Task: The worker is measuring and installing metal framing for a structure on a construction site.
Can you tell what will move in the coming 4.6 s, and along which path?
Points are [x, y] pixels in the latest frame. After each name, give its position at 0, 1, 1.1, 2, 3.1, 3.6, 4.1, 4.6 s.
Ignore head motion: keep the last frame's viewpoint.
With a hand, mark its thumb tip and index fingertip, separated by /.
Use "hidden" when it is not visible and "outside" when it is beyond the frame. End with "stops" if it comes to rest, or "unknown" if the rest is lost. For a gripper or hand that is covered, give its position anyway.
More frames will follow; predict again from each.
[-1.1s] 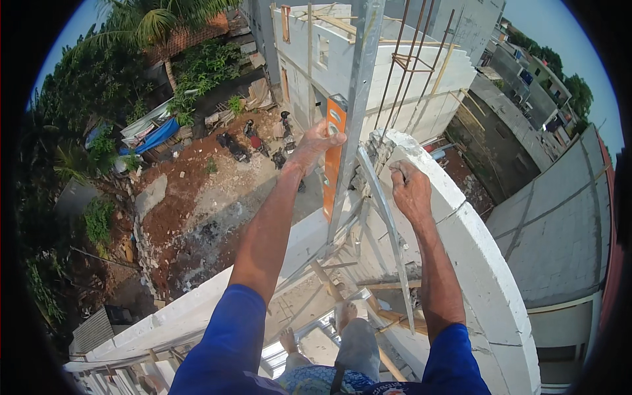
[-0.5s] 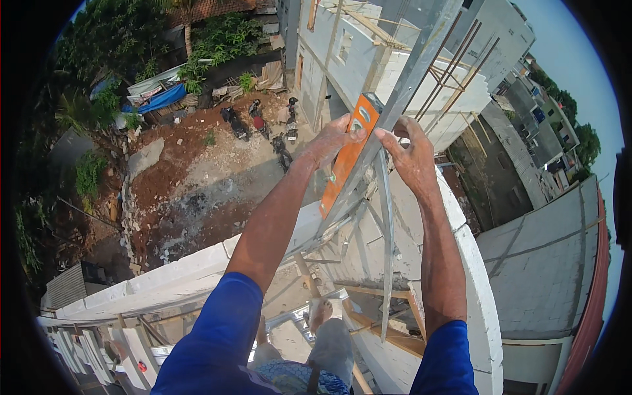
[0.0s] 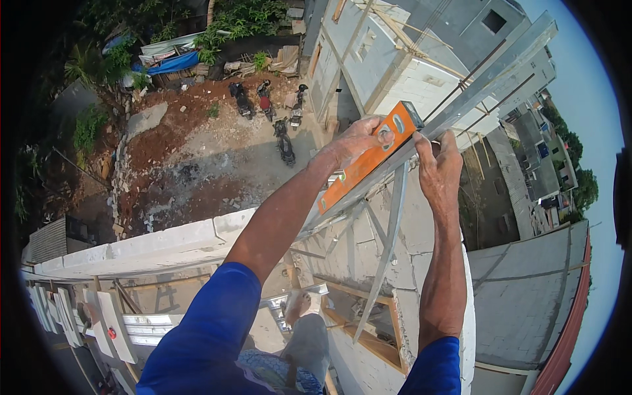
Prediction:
narrow metal brace strip: [389, 247] [382, 254] [381, 254] [389, 243] [383, 245] [380, 244] [377, 245] [373, 246]
left hand: [394, 132]/[395, 127] [398, 182]/[381, 127] [397, 183]/[382, 126] [392, 177]/[379, 133] [393, 177]/[379, 133] [394, 179]/[380, 135] [399, 187]/[379, 135] [390, 168]/[387, 140]
right hand: [419, 133]/[427, 139] [399, 168]/[421, 169] [398, 167]/[420, 171] [415, 166]/[422, 158] [413, 171]/[417, 173] [414, 174]/[415, 171] stops

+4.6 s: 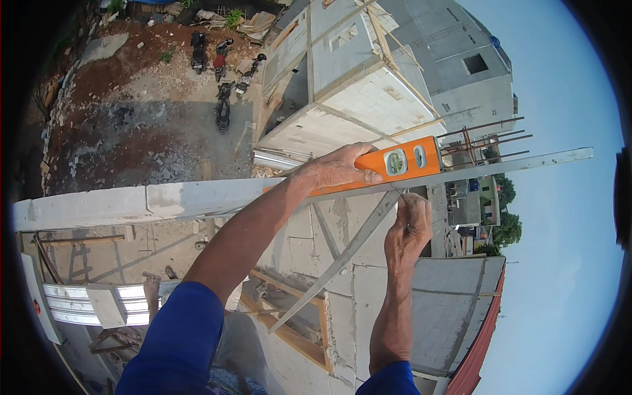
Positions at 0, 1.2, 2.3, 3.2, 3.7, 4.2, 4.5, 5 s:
left hand: [384, 189]/[374, 153] [382, 196]/[371, 158] [409, 210]/[399, 194] [402, 202]/[402, 196] [409, 198]/[404, 202] [406, 196]/[405, 201] [407, 192]/[405, 197] [353, 232]/[346, 221]
right hand: [402, 202]/[402, 198] [416, 207]/[409, 208] [413, 215]/[413, 216] [409, 218]/[410, 212] [415, 210]/[412, 211] [409, 209]/[413, 201] [412, 206]/[413, 201] [409, 196]/[408, 192]

